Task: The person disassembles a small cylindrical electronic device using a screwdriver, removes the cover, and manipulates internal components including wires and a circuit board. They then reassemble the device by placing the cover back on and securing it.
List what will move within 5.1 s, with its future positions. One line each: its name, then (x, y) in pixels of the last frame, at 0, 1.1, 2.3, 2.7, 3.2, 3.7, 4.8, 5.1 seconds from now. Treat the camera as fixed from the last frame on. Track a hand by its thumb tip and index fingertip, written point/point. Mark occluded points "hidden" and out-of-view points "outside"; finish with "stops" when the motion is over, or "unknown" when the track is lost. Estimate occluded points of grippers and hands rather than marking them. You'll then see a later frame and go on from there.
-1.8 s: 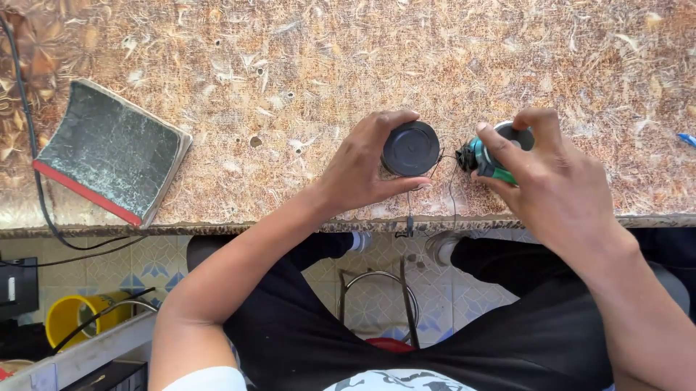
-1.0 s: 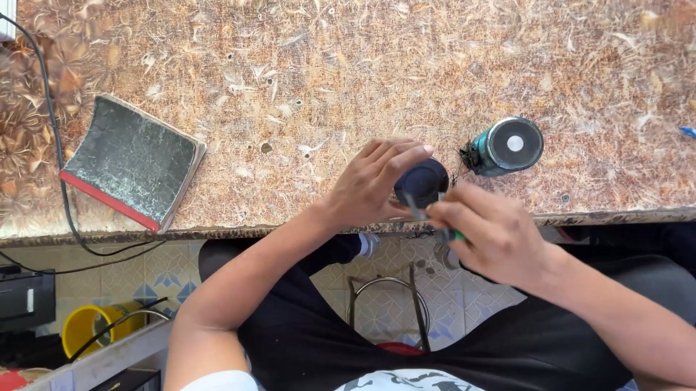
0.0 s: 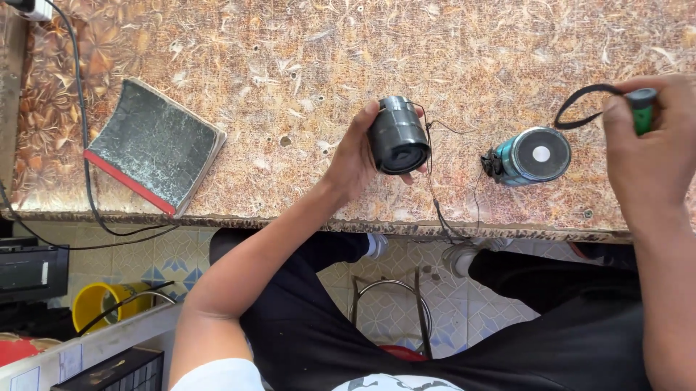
black cylindrical speaker: (398, 136) (424, 180) (426, 202) (425, 198) (424, 194) (422, 194) (427, 190) (431, 194)
green-handled screwdriver: (641, 112) hidden (491, 246) (462, 248) (470, 240) (452, 238) (469, 237) (466, 235)
black rubber ring: (587, 105) (539, 119) stops
left hand: (375, 110)/(418, 112) (431, 216)/(440, 139) (436, 236)/(438, 178) (433, 233)/(435, 174) (432, 229)/(431, 169) (430, 228)/(431, 169) (445, 223)/(434, 165) (450, 228)/(433, 166)

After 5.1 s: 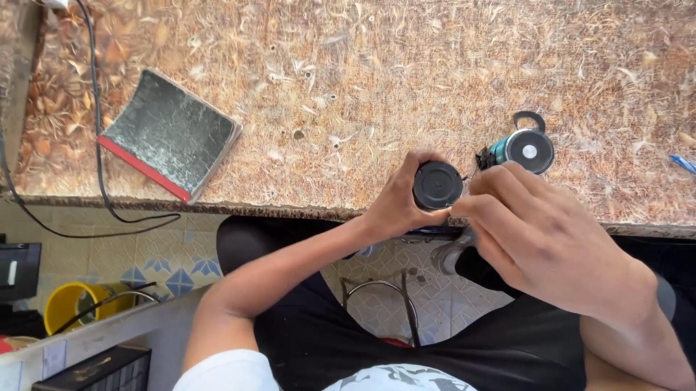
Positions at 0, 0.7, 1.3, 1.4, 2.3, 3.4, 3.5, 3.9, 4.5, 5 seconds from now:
black cylindrical speaker: (437, 186) (436, 184) (428, 173) (430, 173) stops
green-handled screwdriver: (475, 214) (471, 208) (482, 194) (475, 196) (472, 194) (454, 195) (489, 209) (490, 200) (490, 161) (467, 168)
left hand: (453, 216)/(440, 160) (455, 216)/(439, 159) (450, 200)/(436, 149) (450, 199)/(438, 148) (439, 194)/(444, 179) (433, 195)/(444, 187) (435, 196)/(444, 188) (439, 193)/(443, 189) (417, 156)/(419, 151) (433, 146)/(431, 143)
right hand: (463, 224)/(460, 210) (480, 216)/(484, 205) (466, 211)/(483, 192) (468, 205)/(488, 196) (494, 205)/(478, 191) (482, 206)/(466, 191) (479, 220)/(457, 203) (488, 211)/(465, 203) (500, 156)/(489, 147) (467, 154)/(467, 142)

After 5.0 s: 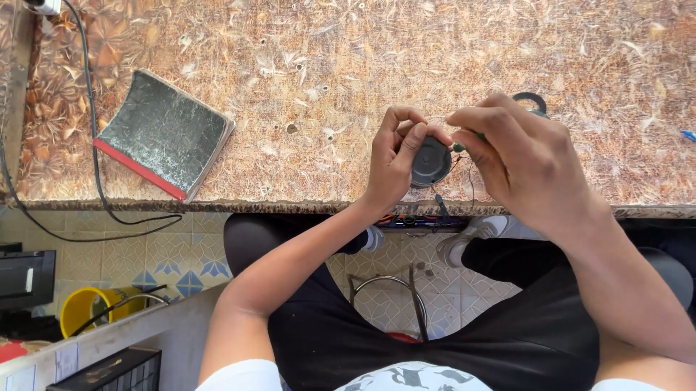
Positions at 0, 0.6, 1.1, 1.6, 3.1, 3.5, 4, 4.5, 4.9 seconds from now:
green-handled screwdriver: (459, 148) (465, 141) (470, 135) (472, 124) hidden hidden (460, 143) (477, 131) (465, 143)
right hand: (458, 134)/(458, 121) (454, 153)/(441, 132) (462, 142)/(445, 136) (494, 111)/(453, 122) (457, 140)/(461, 126) (451, 140)/(481, 142) (468, 149)/(463, 134) (481, 152)/(468, 133) (471, 153)/(463, 132)

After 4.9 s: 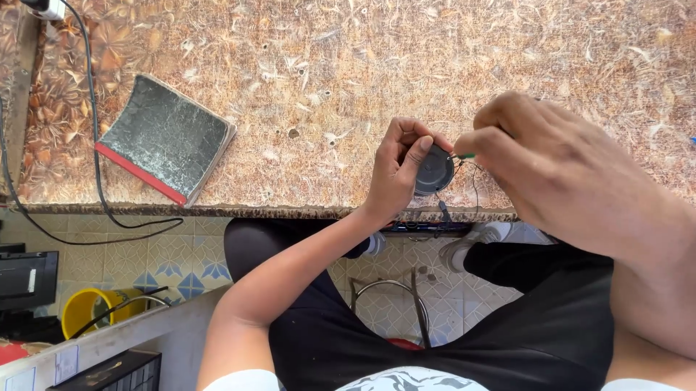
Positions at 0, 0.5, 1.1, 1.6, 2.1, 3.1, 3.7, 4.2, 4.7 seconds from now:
green-handled screwdriver: (470, 155) (481, 149) (471, 163) (490, 148) (491, 149) (505, 148) (562, 137) stops
left hand: (430, 142)/(429, 139) (431, 143)/(430, 140) (431, 143)/(431, 140) (433, 144)/(432, 142) (437, 145)/(435, 143) (440, 146)/(439, 140) (452, 162)/(456, 153) (459, 165)/(458, 158) (368, 96)/(367, 95)
right hand: (476, 164)/(468, 144) (467, 146)/(492, 140) (476, 164)/(473, 154) (465, 156)/(498, 141) (470, 151)/(482, 136) (498, 146)/(506, 137) (553, 130)/(566, 117) (550, 135)/(567, 120) (547, 134)/(562, 121)

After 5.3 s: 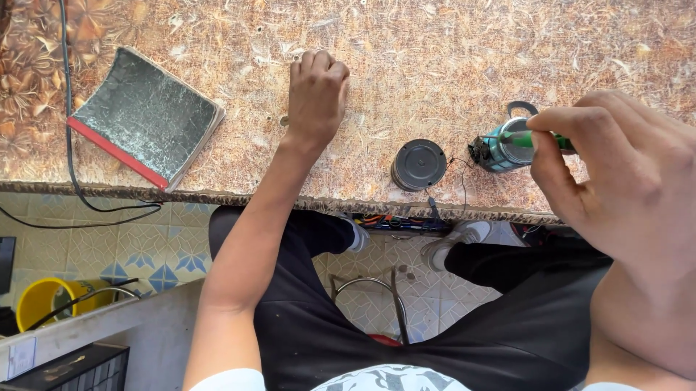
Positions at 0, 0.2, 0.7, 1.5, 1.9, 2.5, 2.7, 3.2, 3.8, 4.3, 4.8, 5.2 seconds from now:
black cylindrical speaker: (419, 165) (419, 165) (426, 172) (432, 176) (434, 175) (431, 171) (431, 172) (433, 172) (433, 173) (433, 172) (439, 177) (442, 176)
green-handled screwdriver: (533, 140) (517, 134) (466, 150) (449, 164) (449, 171) (443, 163) (455, 168) (449, 171) (453, 174) (445, 175) (446, 172) (466, 171)
left hand: (345, 85)/(345, 78) (359, 90)/(367, 67) (429, 208)/(442, 147) (442, 202)/(448, 146) (441, 200)/(446, 146) (441, 197)/(442, 144) (440, 196)/(442, 146) (442, 200)/(441, 146) (442, 199)/(442, 148) (443, 199)/(440, 147) (449, 206)/(452, 150) (455, 211)/(454, 149)
right hand: (534, 129)/(543, 121) (520, 129)/(536, 113) (465, 148)/(475, 139) (463, 181)/(463, 165) (480, 189)/(462, 180) (464, 183)/(452, 170) (453, 180)/(467, 170) (456, 189)/(453, 166) (448, 187)/(456, 167) (457, 189)/(453, 172) (463, 195)/(456, 180) (466, 180)/(477, 167)

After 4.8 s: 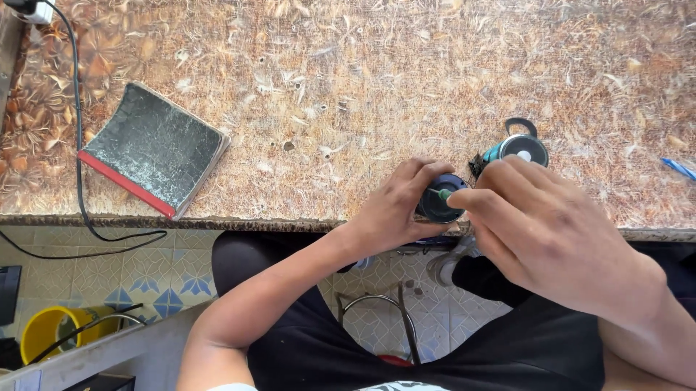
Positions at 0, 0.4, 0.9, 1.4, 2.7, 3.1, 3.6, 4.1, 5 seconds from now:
black cylindrical speaker: (442, 198) (444, 198) (443, 196) (444, 198) (444, 197) (444, 196) (446, 195) (445, 195) (435, 184)
green-handled screwdriver: (448, 195) (468, 194) (456, 198) (475, 194) (465, 193) (470, 195) (456, 192) (466, 195) (503, 181)
left hand: (453, 226)/(452, 171) (459, 232)/(455, 170) (456, 221)/(459, 171) (457, 225)/(458, 173) (456, 222)/(458, 173) (456, 223)/(458, 172) (457, 222)/(461, 169) (455, 226)/(455, 167) (446, 218)/(439, 159)
right hand: (466, 218)/(459, 204) (468, 203)/(479, 190) (470, 209)/(469, 194) (474, 206)/(478, 186) (472, 208)/(477, 192) (465, 208)/(475, 194) (471, 209)/(467, 193) (479, 203)/(484, 202) (513, 187)/(522, 183)

